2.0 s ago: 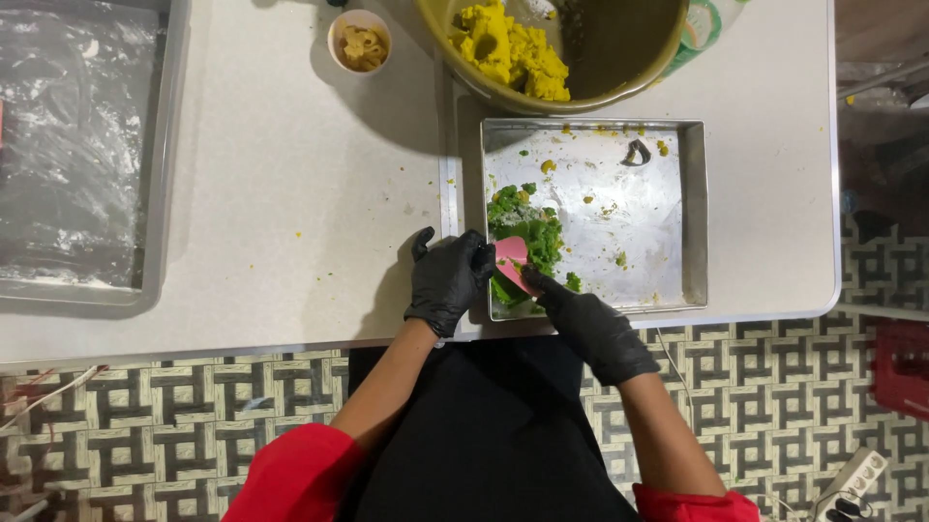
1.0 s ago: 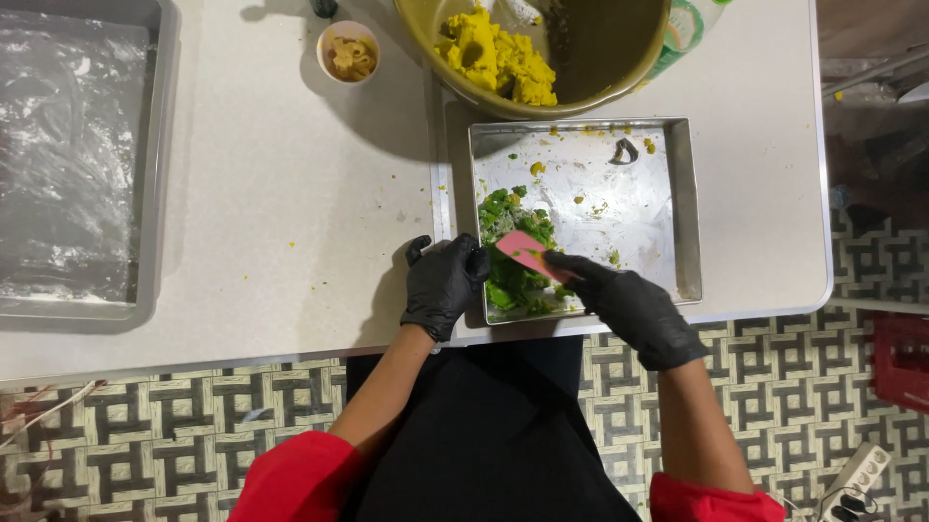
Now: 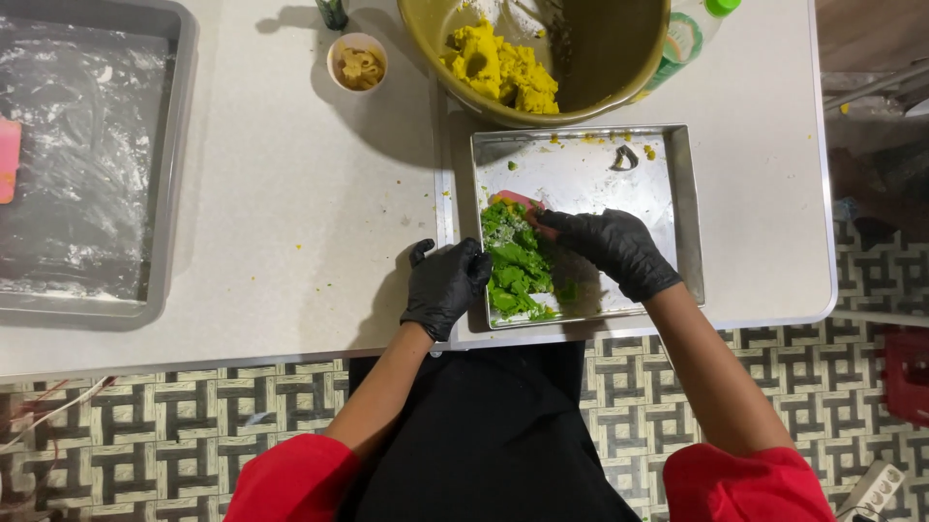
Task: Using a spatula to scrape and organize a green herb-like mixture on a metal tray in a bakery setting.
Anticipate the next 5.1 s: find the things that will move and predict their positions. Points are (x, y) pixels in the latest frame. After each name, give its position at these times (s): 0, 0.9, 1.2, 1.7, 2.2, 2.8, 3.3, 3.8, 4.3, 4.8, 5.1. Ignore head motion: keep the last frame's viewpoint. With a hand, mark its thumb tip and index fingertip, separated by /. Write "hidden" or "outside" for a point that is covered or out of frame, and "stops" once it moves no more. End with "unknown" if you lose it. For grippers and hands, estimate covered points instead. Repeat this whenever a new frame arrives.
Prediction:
pink spatula: (525, 209) (511, 246) (521, 262) (510, 248) (512, 219) (561, 245) (516, 244) (602, 215) (510, 198) (516, 253) (526, 273)
right hand: (564, 239)/(549, 216) (556, 299)/(537, 262) (582, 317)/(548, 271) (550, 308)/(533, 267) (564, 268)/(540, 228) (584, 268)/(570, 245) (555, 296)/(547, 271) (644, 247)/(630, 230) (556, 222)/(544, 210) (589, 245)/(571, 234) (591, 314)/(552, 285)

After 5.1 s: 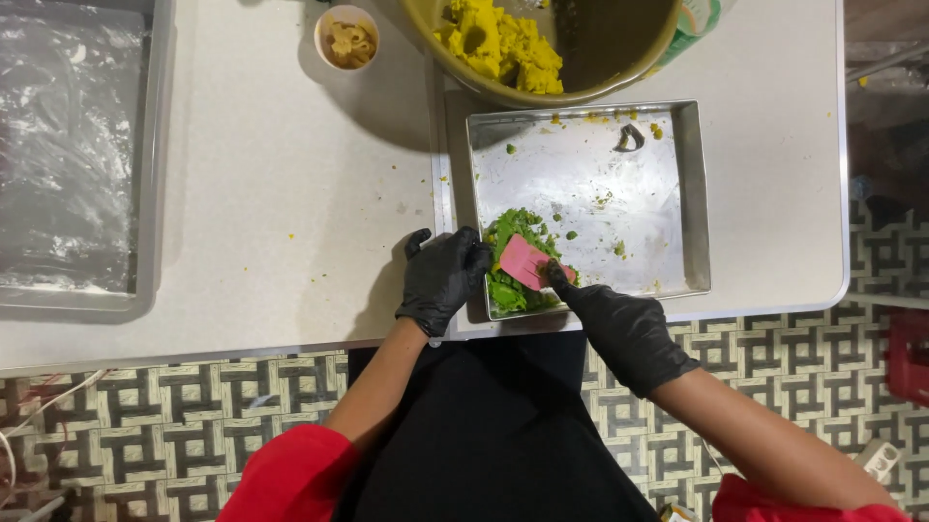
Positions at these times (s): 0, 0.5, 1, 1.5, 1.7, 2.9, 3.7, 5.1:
pink spatula: (527, 262) (534, 233) (560, 235) (559, 246) (569, 259) (525, 310) (531, 253) (535, 242)
crumbly green mixture: (520, 261) (525, 265) (528, 258) (528, 254) (523, 253) (524, 250) (517, 227) (514, 224)
right hand: (594, 306)/(554, 275) (587, 267)/(567, 241) (613, 266)/(586, 245) (613, 274)/(597, 262) (613, 282)/(600, 263) (556, 328)/(554, 317) (558, 300)/(558, 289) (552, 285)/(545, 264)

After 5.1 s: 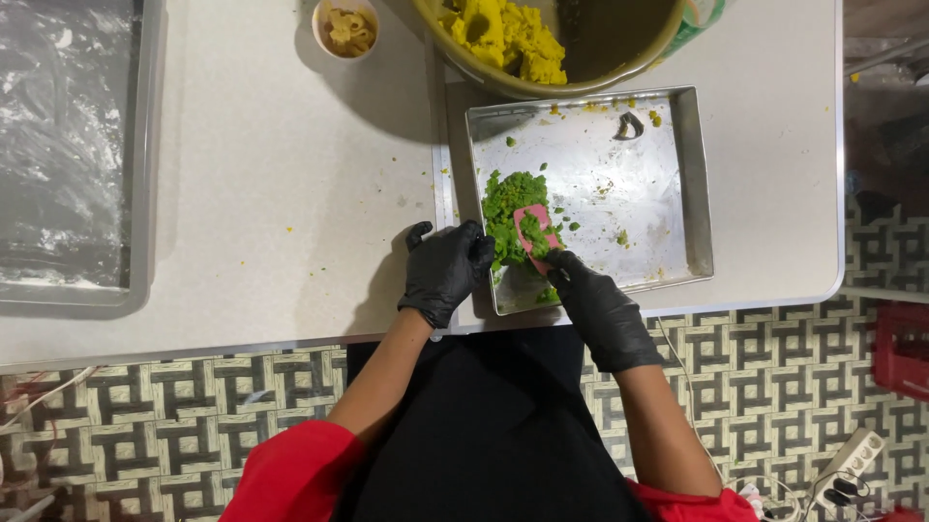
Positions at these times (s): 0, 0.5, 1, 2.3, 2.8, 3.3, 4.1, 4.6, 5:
pink spatula: (537, 236) (626, 286) (567, 265) (566, 212) (536, 210) (534, 296) (514, 268) (517, 248) (544, 227)
right hand: (554, 279)/(547, 259) (667, 307)/(654, 303) (580, 282)/(578, 275) (595, 266)/(588, 241) (564, 267)/(554, 237) (579, 314)/(567, 295) (517, 302)/(518, 269) (541, 285)/(535, 251) (569, 275)/(556, 261)

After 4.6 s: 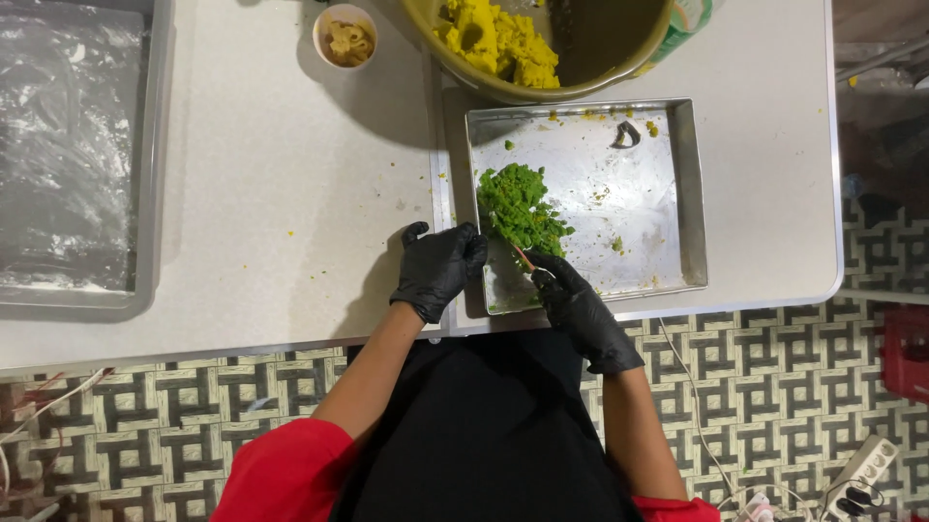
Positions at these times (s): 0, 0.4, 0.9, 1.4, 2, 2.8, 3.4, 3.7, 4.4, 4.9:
pink spatula: (517, 251) (543, 230) (524, 220) (523, 245) (514, 220) (542, 211) (616, 195) (623, 207) stops
crumbly green mixture: (521, 212) (517, 205) (521, 212) (522, 216) (518, 220) (516, 230) stops
left hand: (485, 244)/(472, 247) (482, 246)/(470, 250) (486, 248)/(472, 253) (486, 245)/(472, 249) (485, 248)/(474, 248) (483, 249)/(469, 247) (283, 32)/(245, 2) outside outside outside
right hand: (540, 287)/(535, 254) (568, 277)/(555, 263) (550, 282)/(541, 236) (568, 286)/(548, 251) (526, 279)/(522, 239) (569, 266)/(558, 225) (616, 269)/(634, 229) stops

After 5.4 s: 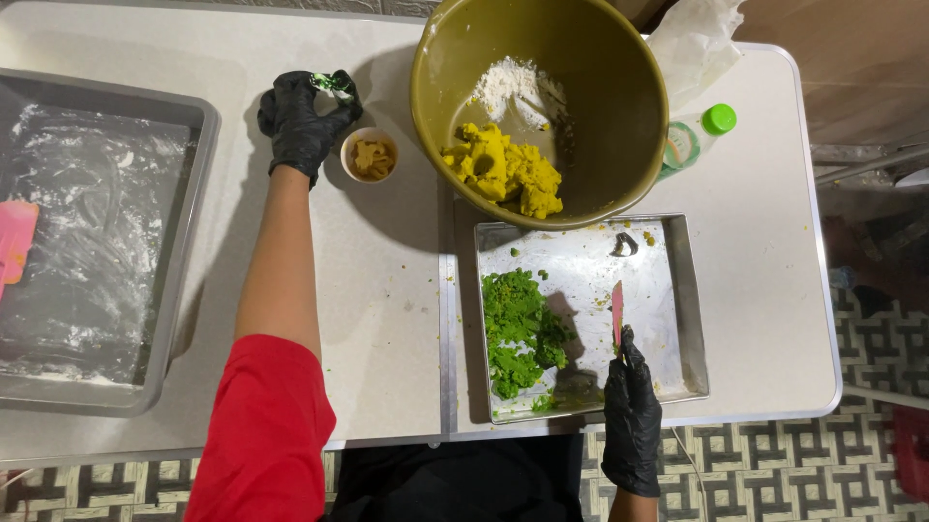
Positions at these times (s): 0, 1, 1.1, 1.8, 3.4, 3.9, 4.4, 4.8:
small dark green bottle: (341, 90) (339, 94) (351, 116) (510, 278) hidden hidden hidden hidden
left hand: (357, 107)/(327, 90) (352, 108)/(327, 76) (370, 138)/(328, 84) (508, 288)/(529, 252) (543, 242)/(592, 266) (531, 239)/(579, 248) (515, 247)/(583, 251) (524, 251)/(586, 255)

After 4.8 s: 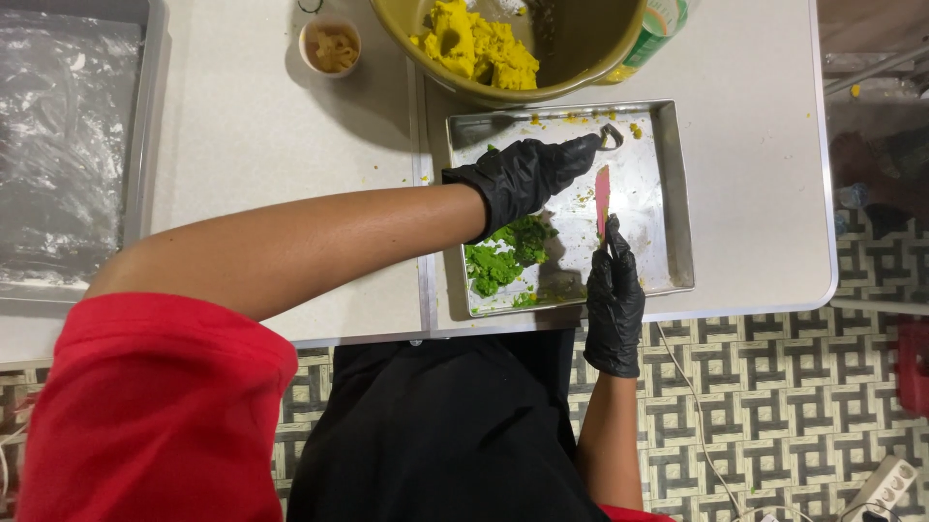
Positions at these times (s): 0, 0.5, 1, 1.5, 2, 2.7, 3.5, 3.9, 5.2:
left hand: (505, 161)/(570, 161) (487, 152)/(564, 155) (492, 159)/(558, 156) (489, 156)/(554, 165) (502, 134)/(553, 147) (519, 123)/(553, 132) (545, 203)/(566, 198) (544, 207)/(565, 203) (527, 139)/(565, 141)
right hand: (597, 261)/(614, 230) (599, 260)/(613, 227) (599, 260)/(615, 229) (611, 252)/(628, 227) (605, 254)/(625, 226) (597, 249)/(621, 225) (603, 252)/(627, 227) (602, 250)/(624, 227) (621, 257)/(633, 233)

